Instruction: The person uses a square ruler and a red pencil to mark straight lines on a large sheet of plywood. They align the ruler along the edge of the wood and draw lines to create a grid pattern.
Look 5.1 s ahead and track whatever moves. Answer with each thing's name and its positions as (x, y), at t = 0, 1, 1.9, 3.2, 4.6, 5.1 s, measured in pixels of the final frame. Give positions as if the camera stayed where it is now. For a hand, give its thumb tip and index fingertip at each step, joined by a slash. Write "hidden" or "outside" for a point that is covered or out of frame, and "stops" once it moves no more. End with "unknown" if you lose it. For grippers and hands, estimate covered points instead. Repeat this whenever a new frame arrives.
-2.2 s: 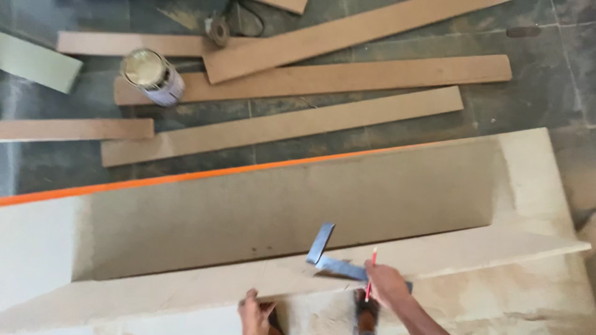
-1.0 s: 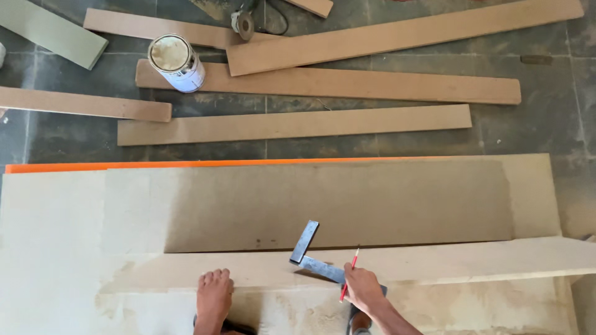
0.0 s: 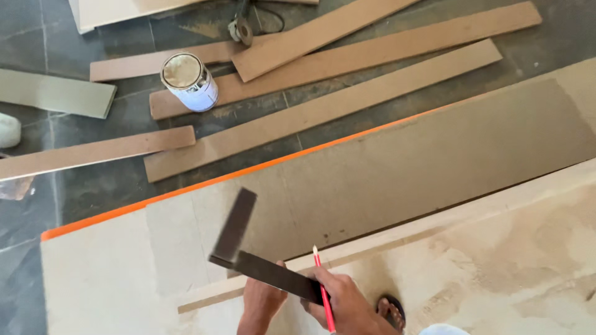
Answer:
metal try square: (250, 264) (304, 234) (378, 211) (294, 210) (285, 210) (284, 210)
red pencil: (324, 293) (328, 330) (400, 279) (334, 230) (317, 243) (318, 242)
long wide plywood board: (419, 231) (417, 216) (424, 214) (436, 212) (420, 206) (421, 209)
left hand: (285, 281)/(283, 275) (311, 227)/(306, 220) (250, 233)/(236, 221) (247, 212)/(230, 201) (241, 223)/(223, 218) (238, 222)/(219, 216)
right hand: (306, 303)/(308, 287) (306, 299)/(303, 292) (384, 257)/(375, 254) (327, 223)/(326, 217) (309, 229)/(308, 224) (310, 229)/(309, 224)

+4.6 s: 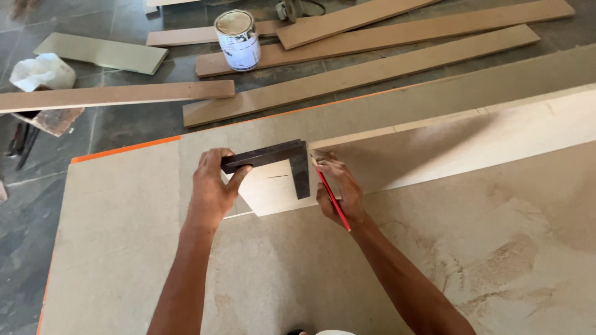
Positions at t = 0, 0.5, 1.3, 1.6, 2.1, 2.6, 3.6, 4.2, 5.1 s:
red pencil: (331, 195) (333, 193) (332, 193) (332, 193) (333, 193) (334, 194) (320, 194) (317, 179) (316, 175)
right hand: (323, 182)/(322, 166) (324, 182)/(323, 165) (325, 178)/(321, 166) (324, 178)/(320, 165) (325, 179)/(320, 165) (325, 179)/(321, 166) (294, 240)/(321, 167) (316, 188)/(315, 163) (316, 186)/(313, 161)

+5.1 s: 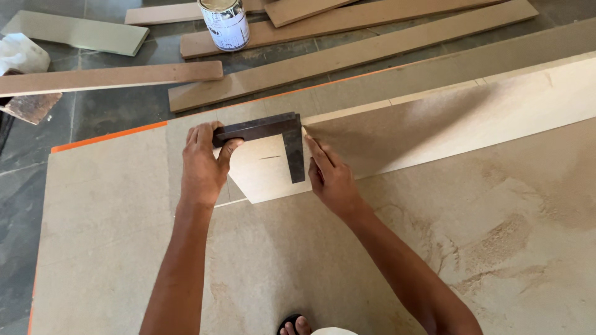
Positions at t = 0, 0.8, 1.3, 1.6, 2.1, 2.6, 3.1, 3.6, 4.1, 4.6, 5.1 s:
metal try square: (292, 136) (293, 134) (292, 137) (310, 134) (323, 122) (317, 116) (320, 126) stops
red pencil: (312, 152) (317, 138) (334, 166) (336, 165) (363, 148) (367, 143) (347, 146) (345, 147) (342, 148) (349, 141) (342, 153)
long wide plywood board: (447, 121) (449, 122) (452, 125) (457, 128) (449, 116) (433, 110) (442, 112) (441, 121) stops
left hand: (243, 140)/(221, 127) (243, 140)/(221, 126) (241, 141)/(222, 129) (258, 139)/(239, 128) (273, 123)/(251, 111) (265, 127)/(240, 117) (269, 136)/(247, 126) stops
right hand: (313, 163)/(308, 136) (317, 149)/(316, 127) (334, 173)/(335, 154) (337, 170)/(338, 158) (361, 150)/(364, 141) (364, 147)/(366, 133) (344, 149)/(347, 129) (342, 151)/(342, 131) (339, 150)/(338, 130) (344, 144)/(343, 121) (337, 151)/(336, 128)

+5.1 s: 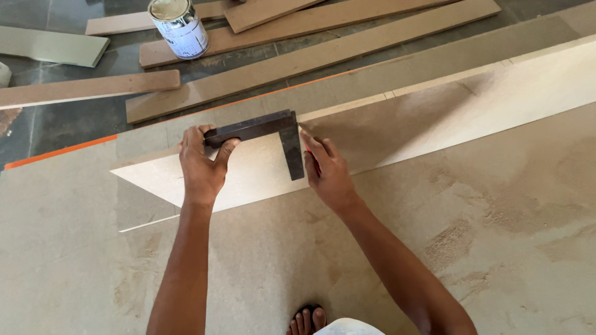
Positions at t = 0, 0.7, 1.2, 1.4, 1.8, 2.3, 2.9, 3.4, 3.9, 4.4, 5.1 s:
metal try square: (289, 132) (289, 131) (288, 131) (291, 128) (288, 132) (293, 136) (390, 30) (367, 88) (346, 114) (324, 132) (295, 139)
red pencil: (310, 156) (315, 170) (315, 183) (318, 186) (337, 152) (315, 179) (408, 110) (393, 154) (366, 168) (344, 181) (318, 181)
long wide plywood board: (400, 126) (402, 124) (398, 123) (400, 121) (402, 124) (407, 124) (441, 114) (438, 123) (418, 129) (401, 125) (410, 127)
left hand: (239, 142)/(215, 132) (239, 142)/(213, 132) (239, 141)/(213, 131) (238, 141)/(212, 131) (232, 136)/(211, 129) (228, 128)/(201, 113) (274, 153)/(243, 150) (239, 172)/(207, 170) (220, 175)/(190, 139) (238, 160)/(191, 117) (233, 145)/(209, 129)
right hand: (306, 154)/(303, 132) (307, 161)/(303, 139) (311, 176)/(306, 159) (314, 181)/(308, 164) (332, 153)/(333, 137) (298, 179)/(299, 185) (385, 107)/(380, 118) (375, 147)/(370, 154) (351, 160)/(351, 170) (331, 176)/(329, 185) (306, 177)/(310, 190)

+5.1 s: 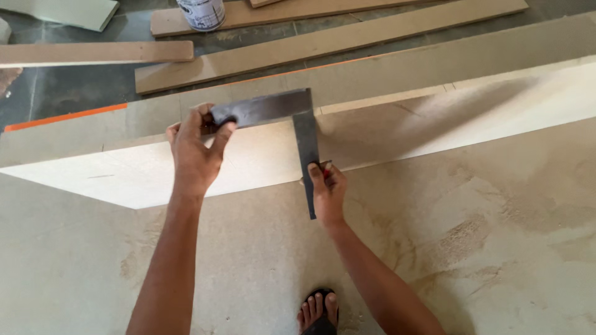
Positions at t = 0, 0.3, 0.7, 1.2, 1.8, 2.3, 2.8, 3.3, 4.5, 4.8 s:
metal try square: (304, 125) (301, 126) (294, 107) (480, 122) (497, 268) (488, 257) stops
red pencil: (324, 171) (316, 168) (328, 162) (581, 163) (532, 177) (499, 186) (390, 84) (389, 48) (342, 84) (344, 93)
long wide plywood board: (428, 121) (428, 122) (429, 112) (413, 116) (417, 124) (415, 123) (384, 125) (364, 116) (408, 124) (420, 122)
left hand: (239, 127)/(215, 108) (237, 127)/(220, 113) (234, 124)/(206, 118) (237, 127)/(210, 124) (301, 128)/(264, 102) (327, 124)/(291, 110) (331, 119)/(294, 111) (346, 103)/(315, 97) (302, 132)/(268, 127) (306, 137)/(272, 134)
right hand: (312, 166)/(315, 179) (304, 158)/(309, 172) (312, 151)/(311, 163) (532, 171)/(549, 186) (531, 251)/(530, 264) (533, 166)/(530, 155) (366, 67)/(370, 66) (372, 53)/(375, 54) (324, 77)/(340, 88) (327, 86)/(333, 89)

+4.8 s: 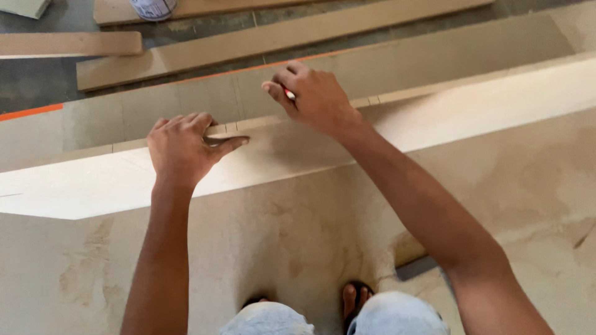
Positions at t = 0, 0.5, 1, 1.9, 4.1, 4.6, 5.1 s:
red pencil: (290, 95) (292, 89) (284, 99) (288, 105) (504, 287) (502, 254) (500, 225)
long wide plywood board: (372, 130) (375, 126) (364, 135) (355, 151) (372, 212) (378, 186) (402, 202)
left hand: (247, 143)/(207, 138) (247, 136)/(209, 130) (244, 148)/(209, 139) (243, 159)/(209, 158) unknown
right hand: (269, 87)/(278, 88) (273, 80)/(281, 81) (271, 94)/(279, 93) (295, 104)/(292, 97) (498, 261)/(481, 264) (481, 185)/(464, 192) (465, 225)/(480, 217)

